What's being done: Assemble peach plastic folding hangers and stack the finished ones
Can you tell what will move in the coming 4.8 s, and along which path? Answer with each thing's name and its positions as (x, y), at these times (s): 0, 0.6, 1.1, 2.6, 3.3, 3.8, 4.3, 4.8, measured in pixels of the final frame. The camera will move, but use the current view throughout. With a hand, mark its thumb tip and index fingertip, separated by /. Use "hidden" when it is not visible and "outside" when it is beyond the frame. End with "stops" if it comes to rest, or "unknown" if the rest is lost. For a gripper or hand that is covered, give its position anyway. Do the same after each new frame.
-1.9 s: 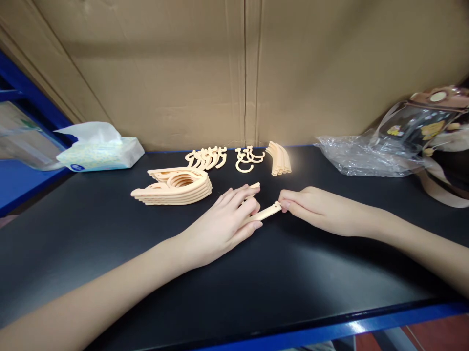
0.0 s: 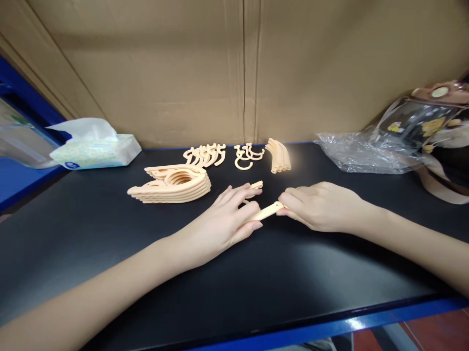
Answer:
peach plastic folding hanger: (262, 212) (262, 214) (262, 216) (251, 221) (245, 220) (258, 212) (267, 216) (269, 220)
left hand: (259, 224)/(255, 225) (259, 228)/(253, 229) (259, 229)/(254, 230) (246, 203)/(248, 193) (245, 209)/(249, 194) (231, 202)/(254, 194) (244, 217)/(256, 212) (265, 244)/(263, 200)
right hand: (280, 212)/(292, 209) (279, 215)/(291, 213) (277, 219)/(291, 215) (286, 233)/(277, 244) (279, 238)/(275, 245) (283, 197)/(274, 201) (278, 210)/(265, 208) (276, 206)/(270, 202)

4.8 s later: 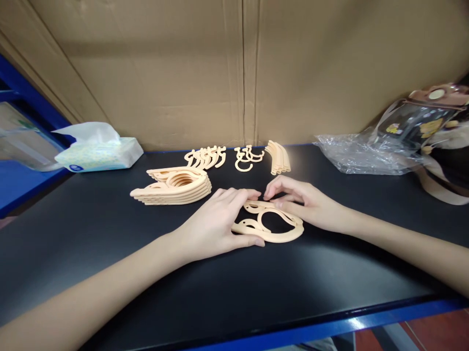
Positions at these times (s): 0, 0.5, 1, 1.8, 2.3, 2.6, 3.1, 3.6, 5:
peach plastic folding hanger: (268, 221) (256, 199) (255, 199) (215, 164) (165, 172) (171, 176) (174, 177) (175, 177) (171, 178)
left hand: (265, 244)/(263, 201) (260, 223)/(251, 179) (260, 226)/(251, 183) (215, 186)/(224, 144) (160, 158)/(154, 139) (170, 172)/(166, 149) (172, 191)/(181, 161) (175, 190)/(181, 162) (168, 190)/(171, 149)
right hand: (275, 207)/(269, 204) (277, 192)/(284, 202) (277, 192)/(282, 204) (277, 211)/(266, 203) (276, 217)/(262, 204) unknown

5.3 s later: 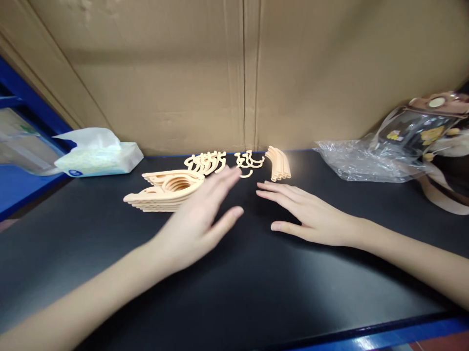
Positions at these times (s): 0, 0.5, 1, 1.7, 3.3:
left hand: (241, 211)/(246, 173) (255, 224)/(250, 193) (255, 222)/(249, 193) (254, 224)/(250, 194) (253, 228)/(249, 199)

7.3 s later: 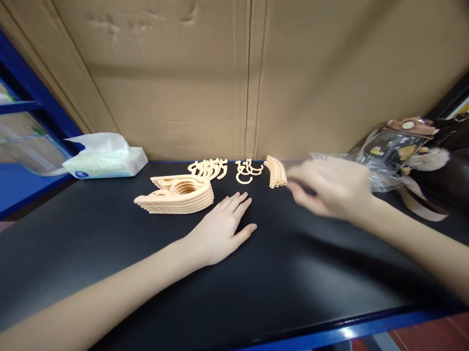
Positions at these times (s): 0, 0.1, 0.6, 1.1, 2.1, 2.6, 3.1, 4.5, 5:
curved peach hanger arm: hidden (282, 171) (280, 171) (286, 166) (293, 173) (300, 171) (265, 218) (264, 227) (263, 228)
curved peach hanger arm: hidden (278, 171) (278, 171) (278, 171) (288, 172) (296, 171) (264, 212) (262, 222) (258, 222)

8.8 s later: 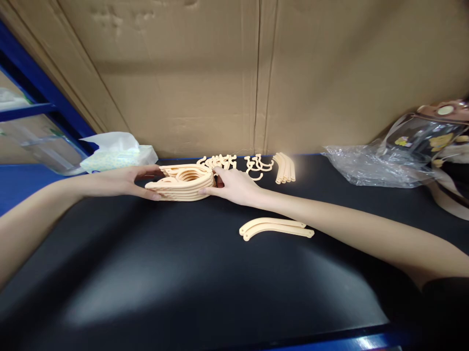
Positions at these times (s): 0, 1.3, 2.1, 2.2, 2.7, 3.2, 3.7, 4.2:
peach plastic hanger hook: (264, 164) (263, 163) (265, 163) (272, 175) (284, 199) stops
right hand: (197, 190)/(213, 182) (263, 157)/(263, 157) (273, 167)/(274, 170) (281, 182)/(282, 185) (291, 207)/(294, 210) (290, 209)/(296, 211) (291, 210)/(298, 212) (291, 208)/(300, 211)

